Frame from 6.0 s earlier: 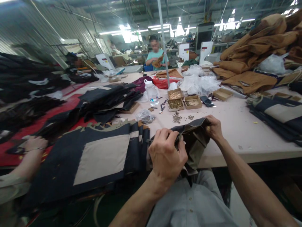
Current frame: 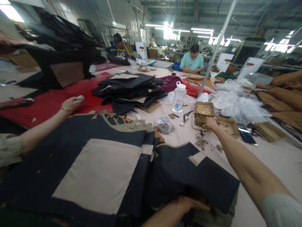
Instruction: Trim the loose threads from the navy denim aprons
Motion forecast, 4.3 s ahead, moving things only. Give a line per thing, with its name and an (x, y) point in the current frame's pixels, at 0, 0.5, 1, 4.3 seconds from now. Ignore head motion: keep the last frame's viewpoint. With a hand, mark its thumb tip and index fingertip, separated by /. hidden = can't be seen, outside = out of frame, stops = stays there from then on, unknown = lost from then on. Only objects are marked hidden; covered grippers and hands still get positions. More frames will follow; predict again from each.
navy denim apron with olive lining: (189, 180) (187, 175) (189, 172) (196, 186)
left hand: (213, 204)/(210, 199) (211, 186)/(212, 190) (215, 182)/(218, 187) outside/(247, 216)
right hand: (205, 125)/(205, 124) (207, 118)/(205, 118) (255, 180)/(253, 181) (250, 204)/(243, 201)

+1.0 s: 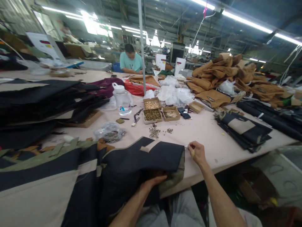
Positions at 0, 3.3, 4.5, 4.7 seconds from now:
navy denim apron with olive lining: (144, 169) (152, 177) (146, 173) (145, 173)
left hand: (166, 164)/(169, 166) (195, 180)/(189, 172) (166, 165)/(163, 162) (166, 165)/(163, 160)
right hand: (190, 145)/(190, 147) (186, 163)/(185, 164) (193, 168)/(190, 167) (190, 165)/(188, 165)

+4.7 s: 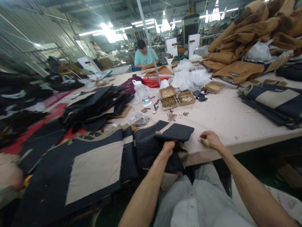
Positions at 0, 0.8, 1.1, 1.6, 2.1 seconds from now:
right hand: (202, 139)/(200, 139) (202, 138)/(201, 138) (193, 138)/(193, 139) (183, 137)/(183, 138) (182, 139)/(183, 140)

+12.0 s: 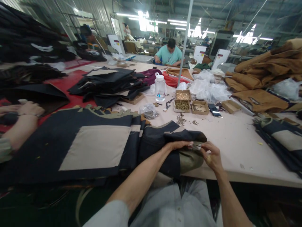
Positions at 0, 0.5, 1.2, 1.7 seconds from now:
left hand: (192, 143)/(192, 149) (192, 148)/(190, 149) (192, 149)/(191, 149) unknown
right hand: (202, 148)/(201, 147) (197, 148)/(194, 147) (193, 145)/(194, 143) (191, 148)/(190, 144)

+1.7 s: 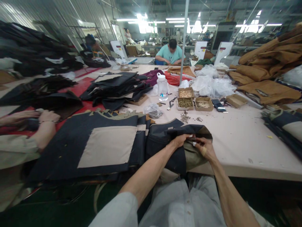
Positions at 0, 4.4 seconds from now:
right hand: (196, 144)/(195, 140) (205, 149)/(204, 146)

